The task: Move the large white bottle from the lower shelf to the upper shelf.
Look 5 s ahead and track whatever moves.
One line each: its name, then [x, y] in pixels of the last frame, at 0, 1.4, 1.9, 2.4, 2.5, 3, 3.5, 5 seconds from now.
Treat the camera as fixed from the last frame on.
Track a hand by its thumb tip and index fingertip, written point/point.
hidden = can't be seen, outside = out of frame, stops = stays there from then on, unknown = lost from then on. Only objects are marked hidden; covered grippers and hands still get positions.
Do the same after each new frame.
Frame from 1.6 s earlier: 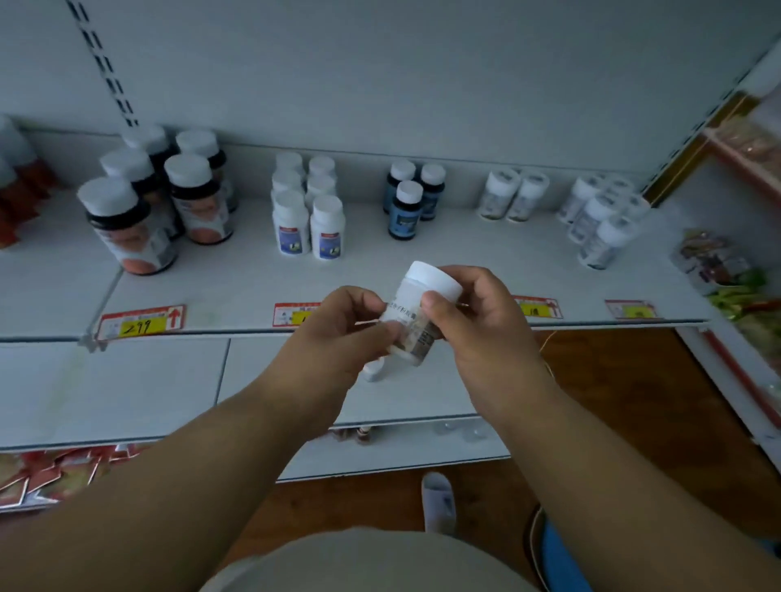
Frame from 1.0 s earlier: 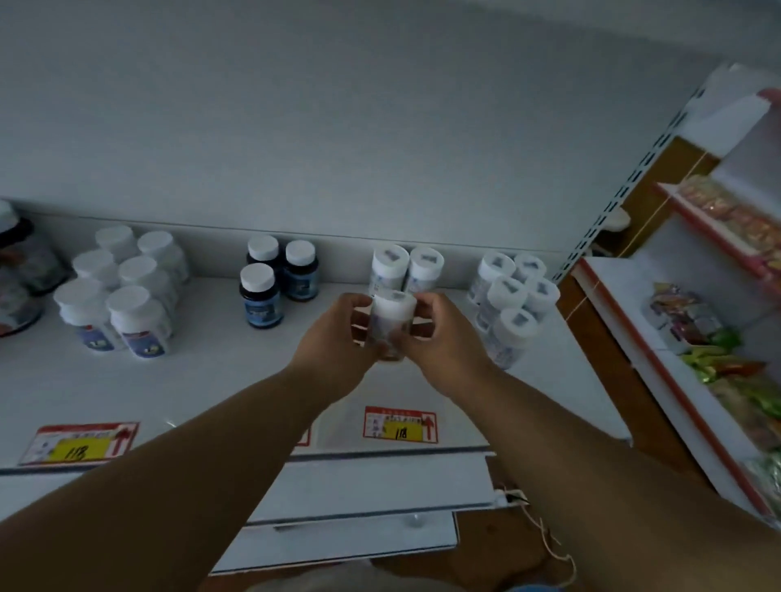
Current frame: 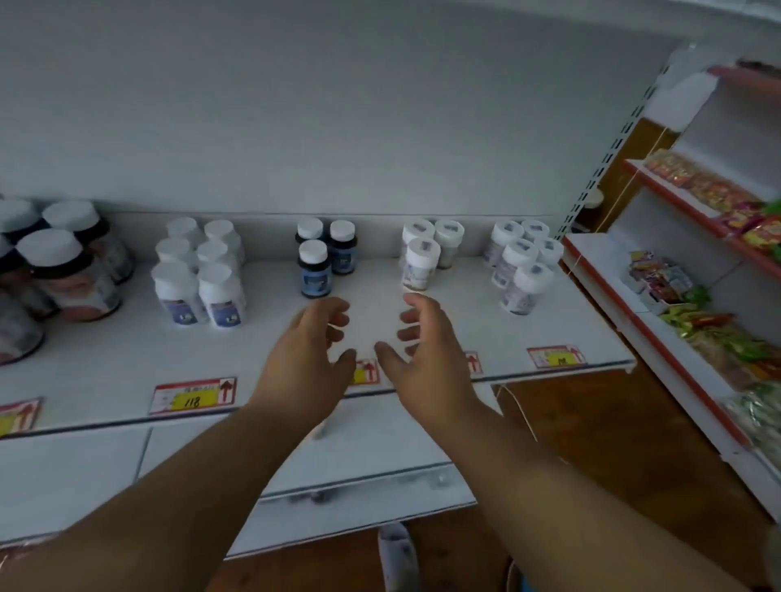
large white bottle with gold label: hidden [255, 436] outside [208, 471] [284, 422] [478, 290] [451, 264] hidden
left hand: [355, 355]/[349, 308] [245, 453]/[244, 430] outside [172, 485]/[193, 459] [249, 433]/[265, 410] [464, 295]/[462, 278] [438, 291]/[440, 279] [268, 490]/[268, 466]
right hand: [376, 343]/[402, 294] [257, 440]/[265, 433] [166, 564]/[166, 574] [225, 443]/[232, 452] [300, 400]/[300, 411] [471, 299]/[484, 287] [448, 275]/[459, 265] [288, 500]/[298, 478]

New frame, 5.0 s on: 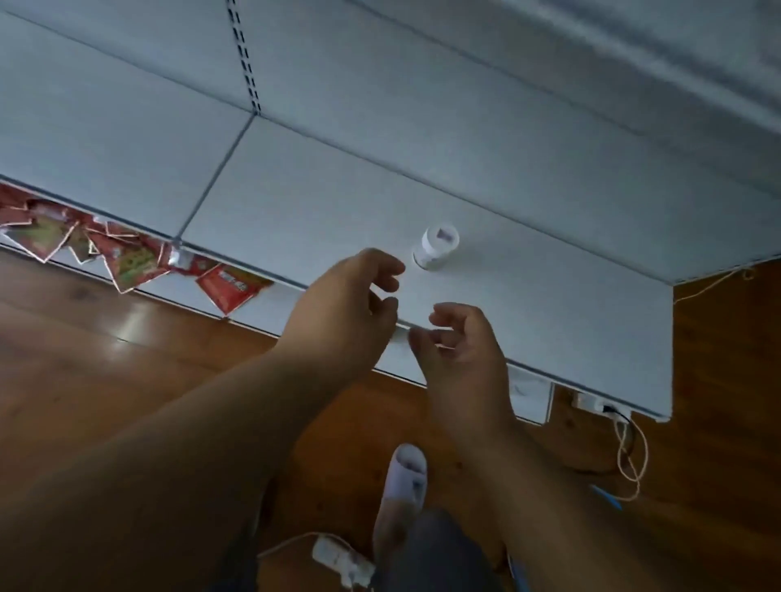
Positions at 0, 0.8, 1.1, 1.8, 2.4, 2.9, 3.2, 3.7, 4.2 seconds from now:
large white bottle with gold label: [434, 247] [418, 280] [357, 365] hidden outside outside outside stops
left hand: [390, 294]/[401, 260] [387, 287]/[409, 257] [312, 389]/[320, 353] unknown
right hand: [410, 325]/[432, 301] [418, 271]/[429, 272] [333, 330]/[358, 334] unknown

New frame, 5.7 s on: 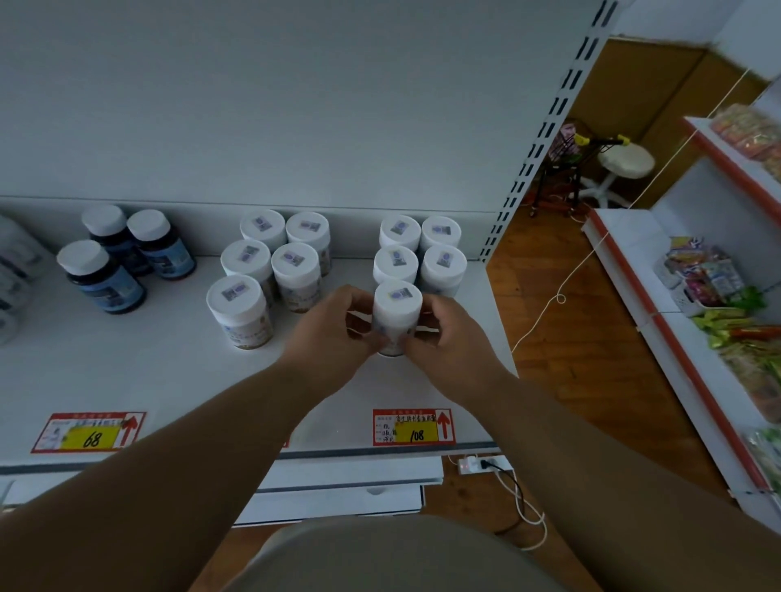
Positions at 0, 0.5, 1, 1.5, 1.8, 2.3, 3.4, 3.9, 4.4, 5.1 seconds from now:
left hand: [388, 340]/[378, 313] [359, 284]/[366, 277] [363, 231]/[399, 241] [375, 238]/[406, 246] [390, 238]/[398, 245] [373, 276]/[382, 252] [412, 327]/[384, 284] [407, 333]/[379, 293] stops
right hand: [395, 333]/[400, 299] [443, 305]/[443, 291] [467, 224]/[440, 238] [460, 231]/[443, 238] [457, 237]/[441, 241] [453, 285]/[465, 261] [445, 291]/[452, 257] [418, 295]/[464, 262] [423, 290]/[458, 256] [422, 297]/[461, 248]

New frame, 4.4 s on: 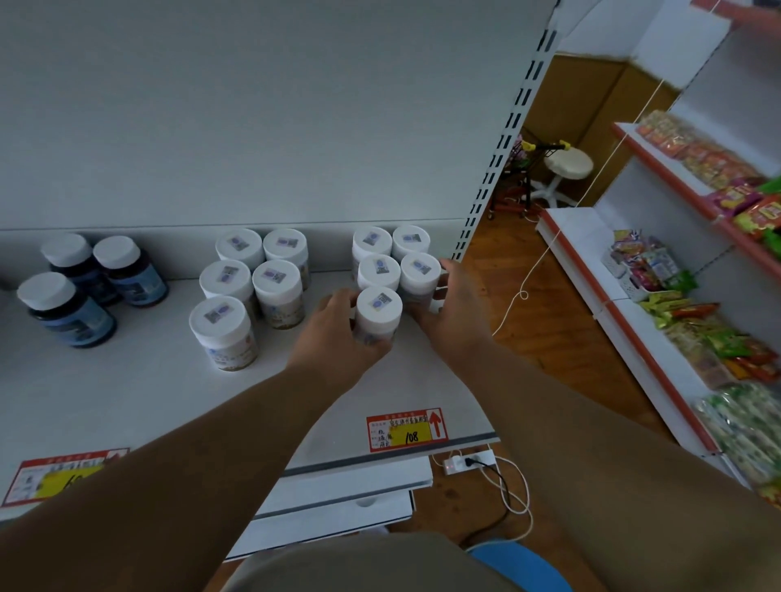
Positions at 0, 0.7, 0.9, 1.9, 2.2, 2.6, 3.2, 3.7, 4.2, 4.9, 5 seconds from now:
left hand: [393, 340]/[364, 300] [395, 342]/[363, 299] [396, 340]/[359, 304] [340, 352]/[349, 319] [342, 355]/[355, 317] [327, 357]/[336, 320] [142, 307]/[153, 300] [182, 246]/[233, 265] [193, 254]/[240, 259] [195, 281]/[196, 279] [181, 305]/[186, 298]
right hand: [404, 296]/[433, 261] [403, 302]/[435, 253] [413, 319]/[449, 271] [386, 341]/[400, 315] [382, 335]/[392, 320] [372, 343]/[399, 317] [257, 308]/[270, 302] [302, 237]/[289, 249] [298, 234]/[296, 243] [280, 277]/[302, 257] [287, 284]/[320, 261]

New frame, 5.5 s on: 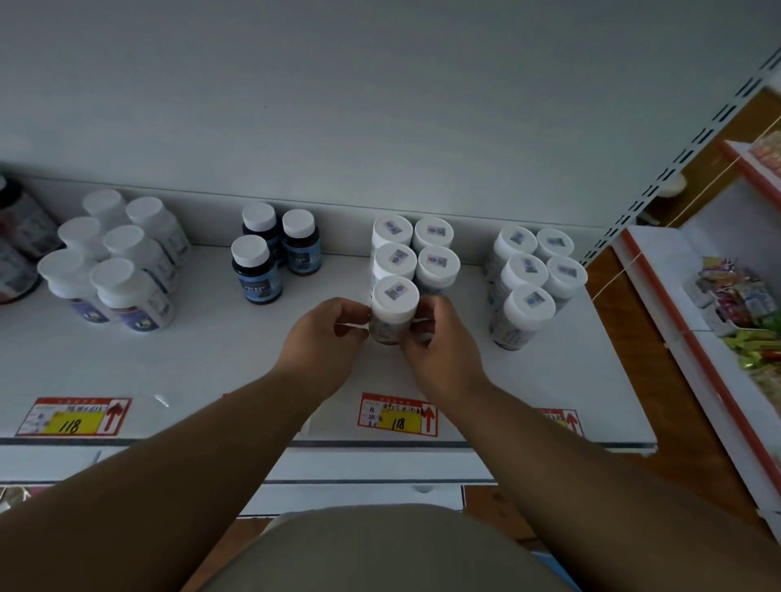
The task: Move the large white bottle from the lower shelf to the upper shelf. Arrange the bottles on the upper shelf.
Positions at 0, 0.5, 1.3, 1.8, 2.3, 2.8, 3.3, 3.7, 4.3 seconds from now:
left hand: [359, 326]/[369, 313] [353, 324]/[359, 308] [312, 334]/[324, 308] [209, 272]/[209, 252] [236, 224]/[244, 212] [242, 235]/[252, 215] [238, 284]/[245, 258] [239, 279]/[249, 260] [230, 306]/[216, 274]
right hand: [400, 324]/[409, 306] [406, 332]/[421, 303] [359, 333]/[374, 300] [293, 271]/[310, 255] [289, 257]/[313, 248] [290, 252]/[315, 242] [269, 290]/[281, 281] [261, 287]/[279, 279] [263, 297]/[281, 281]

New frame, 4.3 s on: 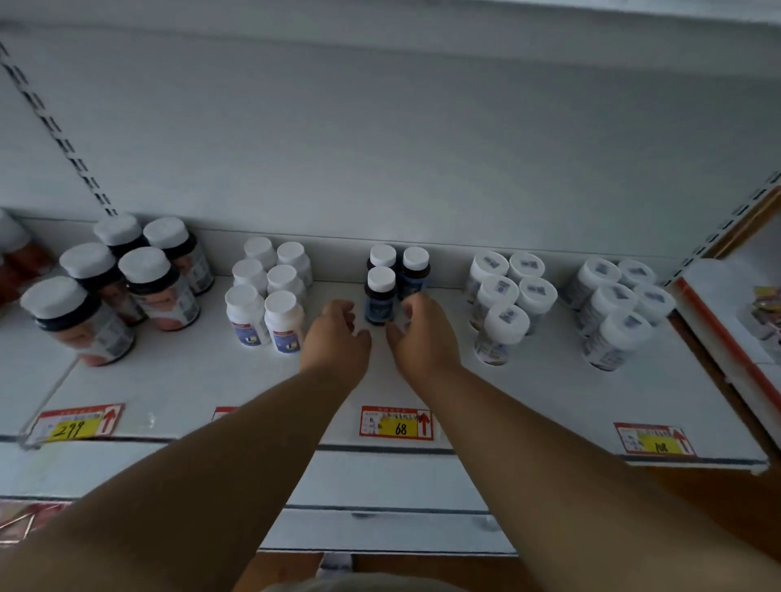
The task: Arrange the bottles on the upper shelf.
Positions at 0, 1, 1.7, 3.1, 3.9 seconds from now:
left hand: [364, 330]/[348, 303] [227, 322]/[230, 301] [226, 252]/[254, 273] [247, 339]/[241, 306] [246, 346]/[231, 313]
right hand: [389, 322]/[402, 309] [312, 295]/[309, 298] [314, 262]/[320, 274] [274, 340]/[299, 311] [269, 342]/[309, 313]

